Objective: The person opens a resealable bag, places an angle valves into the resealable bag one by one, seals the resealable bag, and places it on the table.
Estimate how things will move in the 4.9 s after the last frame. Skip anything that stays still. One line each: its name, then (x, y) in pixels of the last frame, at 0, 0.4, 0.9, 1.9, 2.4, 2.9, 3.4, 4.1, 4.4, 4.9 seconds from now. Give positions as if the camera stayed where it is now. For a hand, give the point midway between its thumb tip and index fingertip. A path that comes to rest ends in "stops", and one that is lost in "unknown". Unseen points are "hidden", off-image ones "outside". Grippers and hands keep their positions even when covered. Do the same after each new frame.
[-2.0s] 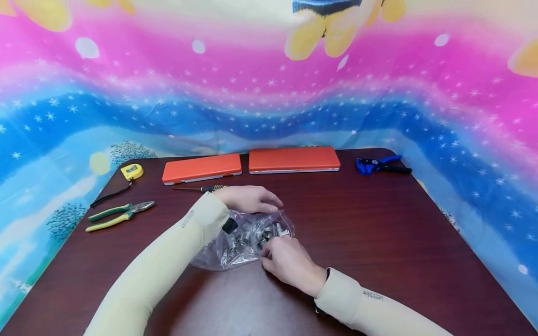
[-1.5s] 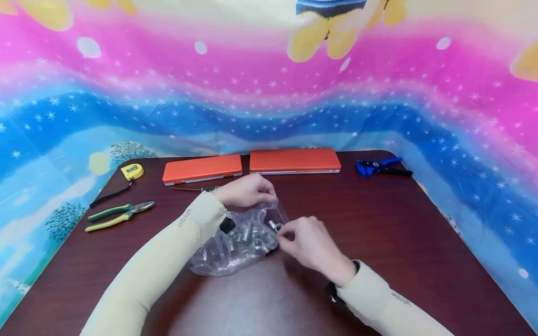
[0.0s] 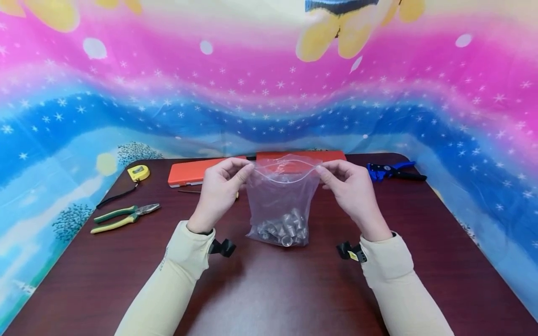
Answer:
clear resealable bag of metal angle valves: (282, 203) (279, 204) (282, 203) (279, 204) (280, 207) (276, 209) (277, 210) (273, 209) stops
left hand: (250, 166) (248, 167) (242, 166) (235, 169) (247, 172) (247, 173) (252, 176) (247, 172) (252, 178) (253, 181)
right hand: (313, 168) (310, 171) (321, 167) (319, 170) (297, 170) (256, 178) (256, 180) (265, 176) (263, 181) (259, 182)

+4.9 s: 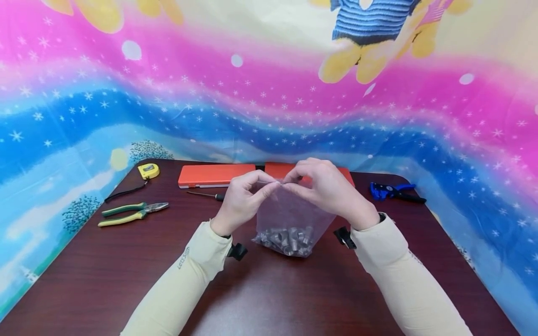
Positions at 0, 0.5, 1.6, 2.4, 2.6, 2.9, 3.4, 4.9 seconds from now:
clear resealable bag of metal angle valves: (290, 217) (289, 217) (293, 218) (296, 216) (298, 214) (300, 212) (295, 215) (292, 214)
left hand: (274, 187) (274, 187) (270, 186) (264, 181) (264, 179) (264, 177) (265, 179) (259, 177)
right hand: (281, 188) (284, 189) (312, 192) (339, 191) (340, 188) (339, 185) (273, 180) (324, 192)

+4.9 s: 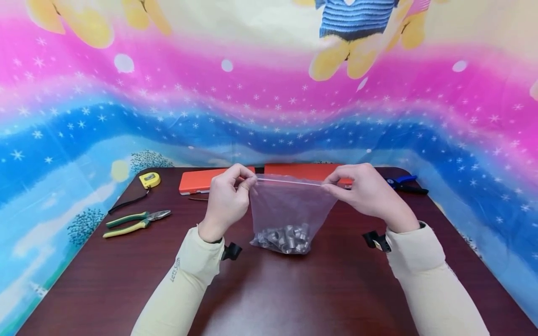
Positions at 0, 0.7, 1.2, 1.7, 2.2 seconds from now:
clear resealable bag of metal angle valves: (288, 214) (291, 216) (298, 262) (290, 253) (289, 249)
left hand: (253, 179) (256, 185) (252, 207) (257, 202) (255, 210)
right hand: (318, 190) (336, 190) (339, 208) (308, 204) (305, 208)

